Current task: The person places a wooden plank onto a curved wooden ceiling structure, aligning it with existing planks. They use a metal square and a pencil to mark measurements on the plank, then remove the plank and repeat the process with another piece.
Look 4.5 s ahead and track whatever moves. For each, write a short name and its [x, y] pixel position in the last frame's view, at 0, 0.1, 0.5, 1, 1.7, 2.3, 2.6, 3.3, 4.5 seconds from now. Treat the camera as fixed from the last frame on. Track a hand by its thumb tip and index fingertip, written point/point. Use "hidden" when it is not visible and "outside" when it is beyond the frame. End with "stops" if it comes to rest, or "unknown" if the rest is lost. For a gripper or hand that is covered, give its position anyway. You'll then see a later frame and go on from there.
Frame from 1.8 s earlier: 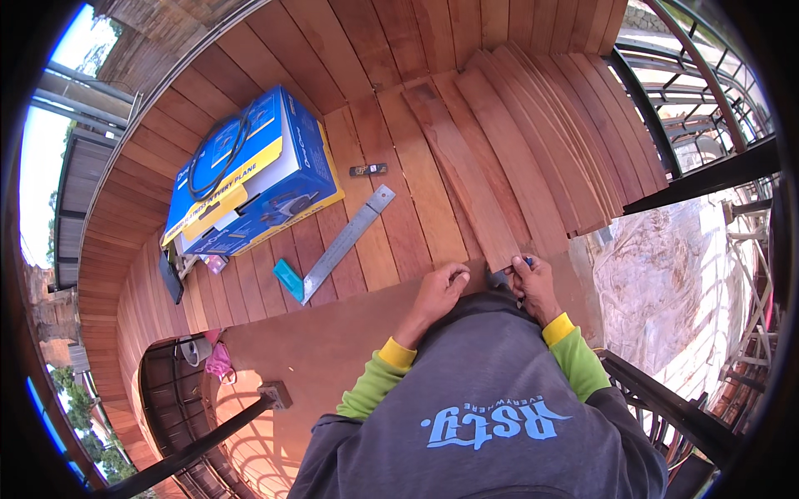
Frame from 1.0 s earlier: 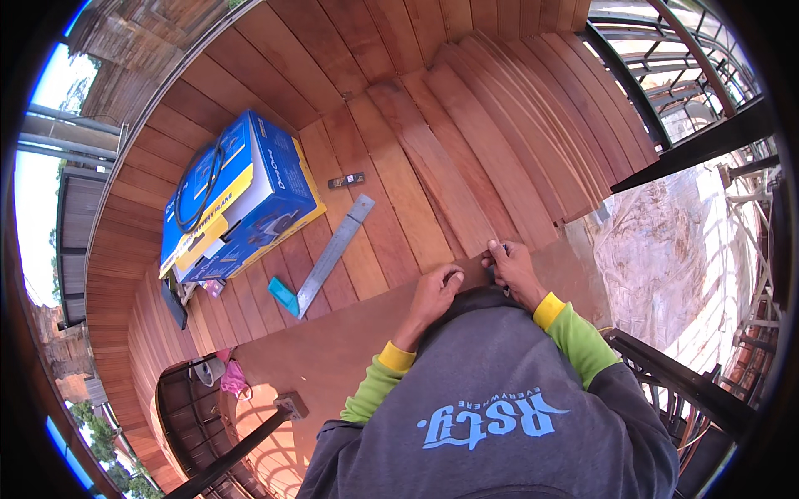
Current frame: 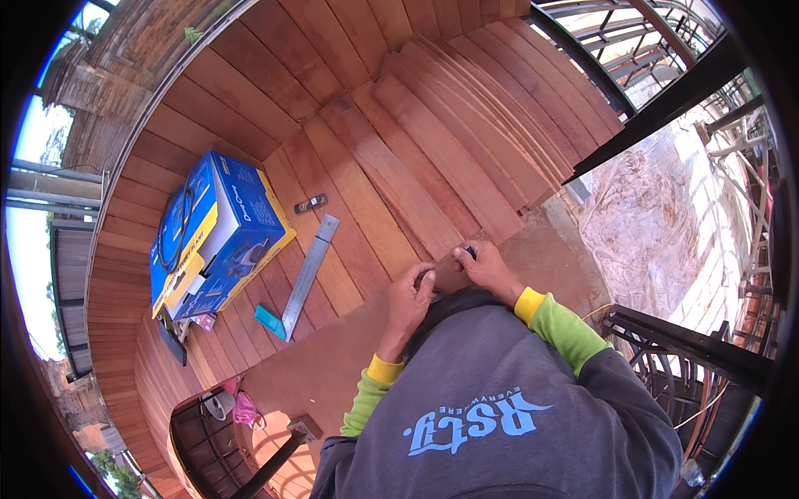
smooth light reddish wooden plank: [453, 152] [453, 152] [448, 156] [445, 159] [429, 169] [428, 164] [432, 169] [369, 229] [364, 206]
blue carpenter's pencil: [469, 252] [475, 253] [564, 208] [570, 191] [568, 175] [514, 244] [511, 250] [462, 293] [445, 272]
left hand: [434, 273]/[434, 267] [432, 271]/[431, 266] [439, 267]/[438, 268] [482, 266]/[479, 269] [486, 235]/[490, 245] [471, 225]/[479, 232] [476, 250]/[483, 253] [379, 248]/[377, 240] [370, 215]/[362, 210]
right hand: [454, 248]/[457, 260] [459, 250]/[464, 260] [549, 194]/[549, 188] [558, 178]/[564, 171] [557, 164]/[557, 167] [517, 224]/[508, 240] [492, 246]/[487, 248] [441, 294]/[445, 295] [426, 272]/[430, 276]

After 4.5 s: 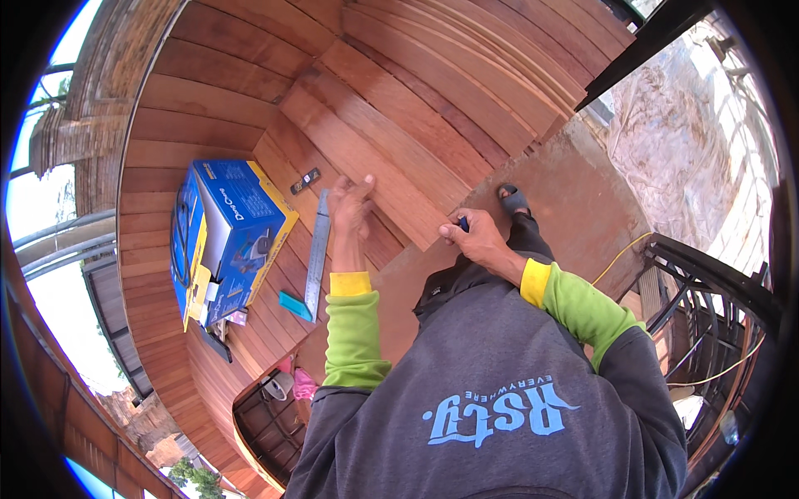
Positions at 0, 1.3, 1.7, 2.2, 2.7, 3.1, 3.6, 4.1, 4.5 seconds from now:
reddish wooden plank with dark streaks: [390, 133] [390, 133] [390, 133] [390, 133] [377, 150] [401, 196] [382, 147] [373, 139] [374, 136]
smooth light reddish wooden plank: [367, 167] [364, 163] [363, 165] [441, 93] [496, 53] [540, 12] [539, 83] [435, 152] [383, 151]
blue carpenter's pencil: [462, 225] [461, 222] [460, 225] [562, 208] [602, 193] [647, 204] [619, 245] [541, 247] [482, 203]
left hand: [370, 177]/[362, 173] [371, 172]/[360, 173] [361, 179]/[357, 177] [433, 137]/[365, 137] [405, 179]/[379, 161] [390, 238]/[371, 186] [348, 144]/[382, 120] [352, 128]/[337, 116] [354, 127]/[320, 112]
right hand: [440, 228]/[447, 231] [440, 228]/[448, 231] [437, 230]/[446, 237] [527, 204]/[523, 201] [576, 184]/[562, 169] [626, 186]/[609, 170] [596, 239]/[589, 217] [515, 247]/[510, 243] [459, 207]/[461, 217]

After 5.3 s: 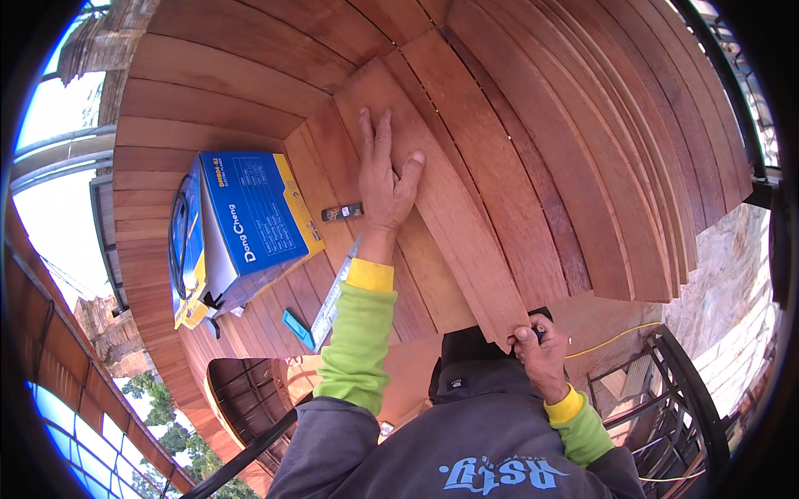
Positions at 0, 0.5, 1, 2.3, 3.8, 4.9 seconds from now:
blue carpenter's pencil: [536, 334] [534, 335] [532, 336] [531, 335] [515, 343] [507, 341]
left hand: [419, 153]/[388, 112] [413, 154]/[385, 113] [412, 155]/[381, 113] [409, 151]/[380, 111] [400, 148]/[374, 110] unknown
right hand: [519, 326]/[517, 332] [516, 325]/[516, 336] [512, 325]/[516, 339] [509, 325]/[514, 337] [484, 339]/[515, 326] [471, 343]/[520, 315]

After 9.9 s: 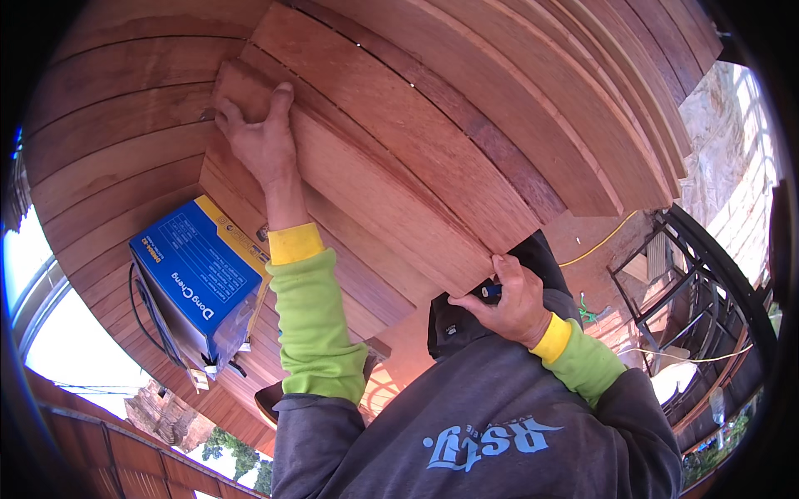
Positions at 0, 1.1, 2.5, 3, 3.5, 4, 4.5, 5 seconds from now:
smooth light reddish wooden plank: [352, 185] [344, 173] [355, 188] [359, 185] [350, 173] [349, 164] stops
blue carpenter's pencil: [491, 291] [495, 288] [505, 289] [511, 285] [525, 244] [361, 101] [260, 28] [236, 42]
left hand: [287, 84]/[223, 96] [281, 82]/[235, 88] [276, 82]/[231, 85] [277, 81]/[230, 84] [279, 81]/[237, 88] [268, 88]/[238, 84] stops
right hand: [456, 304]/[493, 260] [461, 298]/[498, 258] [465, 306]/[501, 257] [487, 289]/[505, 254] [521, 246]/[504, 229] [345, 71]/[335, 78] [249, 18]/[253, 24] [231, 39]/[239, 38]

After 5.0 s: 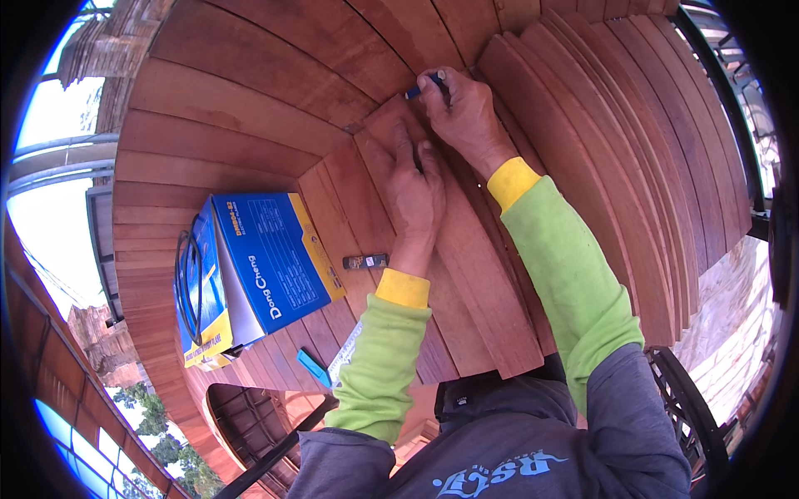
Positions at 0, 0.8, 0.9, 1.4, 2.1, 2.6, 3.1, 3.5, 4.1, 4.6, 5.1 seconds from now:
blue carpenter's pencil: [423, 86] [424, 81] [438, 96] [512, 232] [516, 182] [419, 81] [417, 77] [412, 61] [486, 172] [546, 310] [585, 377]
left hand: [425, 147]/[396, 120] [425, 144]/[398, 121] [425, 144]/[397, 121] [420, 140]/[392, 118] [418, 141]/[391, 120] [421, 143]/[393, 122] [423, 143]/[393, 121] [424, 142]/[394, 121] [421, 141]/[393, 120] [420, 139]/[390, 118] [440, 139]/[388, 115]
right hand: [423, 81]/[425, 83] [413, 86]/[427, 94] [426, 101]/[440, 111] [508, 233]/[513, 234] [519, 189]/[515, 182] [420, 73]/[425, 85] [413, 86]/[427, 97] [405, 70]/[416, 80] [478, 179]/[491, 193] [547, 319]/[547, 319] [580, 374]/[578, 369]

